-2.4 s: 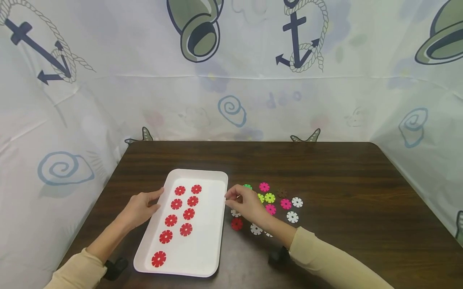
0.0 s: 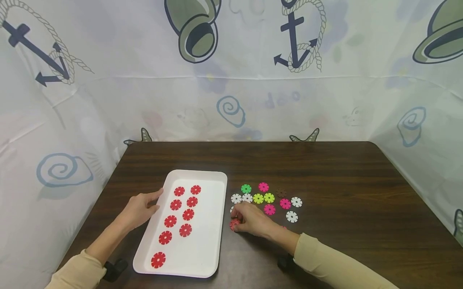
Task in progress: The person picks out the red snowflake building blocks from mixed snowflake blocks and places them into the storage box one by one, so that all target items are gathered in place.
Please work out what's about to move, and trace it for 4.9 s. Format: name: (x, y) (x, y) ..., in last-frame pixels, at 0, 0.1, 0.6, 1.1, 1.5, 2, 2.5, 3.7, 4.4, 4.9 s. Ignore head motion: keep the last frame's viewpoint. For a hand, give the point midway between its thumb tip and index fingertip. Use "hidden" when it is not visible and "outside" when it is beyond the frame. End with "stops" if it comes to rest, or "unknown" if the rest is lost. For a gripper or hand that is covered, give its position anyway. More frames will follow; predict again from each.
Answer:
red snowflake block: (235, 225) (235, 225) (235, 225) (235, 223) (237, 209) (214, 211) (190, 234) (182, 250) stops
right hand: (227, 223) (227, 224) (227, 225) (228, 223) (229, 208) (206, 210) (183, 233) (173, 249) stops

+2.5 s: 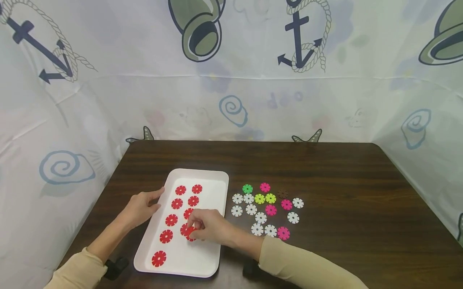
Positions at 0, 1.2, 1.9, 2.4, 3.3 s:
red snowflake block: (191, 234) (183, 249) stops
right hand: (184, 232) (174, 248) (175, 249) (176, 249) (204, 215)

